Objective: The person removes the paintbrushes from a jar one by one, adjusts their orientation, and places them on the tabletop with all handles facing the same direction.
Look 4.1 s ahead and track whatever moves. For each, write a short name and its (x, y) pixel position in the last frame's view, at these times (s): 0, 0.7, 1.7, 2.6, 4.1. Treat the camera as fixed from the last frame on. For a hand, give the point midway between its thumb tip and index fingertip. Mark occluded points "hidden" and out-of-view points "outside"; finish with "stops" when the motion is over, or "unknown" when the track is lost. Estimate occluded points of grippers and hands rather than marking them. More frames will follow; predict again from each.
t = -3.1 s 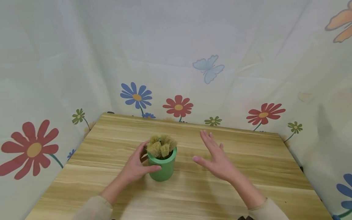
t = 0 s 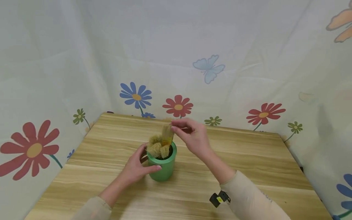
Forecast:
wide paintbrush with orange handle: (167, 138) (185, 125) (200, 141) (198, 155) (192, 157)
right hand: (169, 126) (194, 106) (203, 120) (197, 131) (191, 137)

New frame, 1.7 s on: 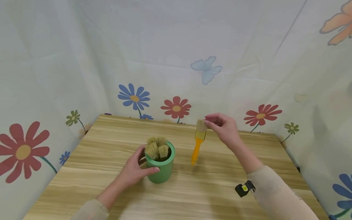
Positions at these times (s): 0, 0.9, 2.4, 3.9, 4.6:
wide paintbrush with orange handle: (199, 142) (197, 155) (191, 158) (191, 168) (191, 168)
right hand: (201, 121) (195, 132) (190, 138) (187, 140) (166, 151)

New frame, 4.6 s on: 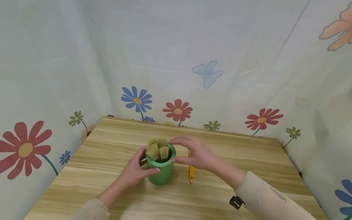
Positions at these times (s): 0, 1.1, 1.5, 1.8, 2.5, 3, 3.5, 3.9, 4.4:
narrow paintbrush with orange handle: (164, 153) (159, 156) (158, 157) (163, 154) (185, 136) (199, 146) (206, 157) stops
right hand: (168, 152) (156, 156) (157, 156) (161, 148) (187, 127) (199, 135) (203, 144) stops

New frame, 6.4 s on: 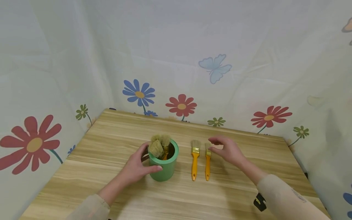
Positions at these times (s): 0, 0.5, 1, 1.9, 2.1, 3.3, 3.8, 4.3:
medium paintbrush with orange handle: (166, 144) (166, 144) (166, 144) (166, 144) (165, 142) (168, 145) (176, 129) (194, 127)
right hand: (204, 144) (194, 141) (177, 139) (165, 139) (163, 139) (167, 133) (182, 114) (201, 112)

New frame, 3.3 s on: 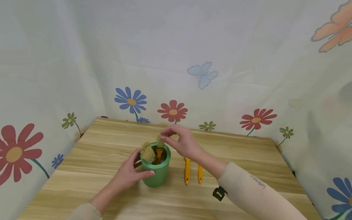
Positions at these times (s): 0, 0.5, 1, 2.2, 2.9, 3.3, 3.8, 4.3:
medium paintbrush with orange handle: (160, 149) (167, 132) (184, 130) (215, 150) (216, 156) (214, 156) (214, 161) (213, 164)
right hand: (158, 137) (172, 117) (190, 115) (217, 138) (217, 141) (215, 138) (214, 142) (210, 145)

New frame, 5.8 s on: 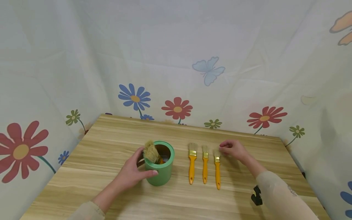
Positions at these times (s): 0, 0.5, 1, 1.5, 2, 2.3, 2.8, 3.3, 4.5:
medium paintbrush with orange handle: (217, 167) (218, 177) stops
right hand: (215, 147) (216, 144) (210, 139) (199, 140) (177, 142) (167, 144) (157, 149) (151, 152) (157, 147)

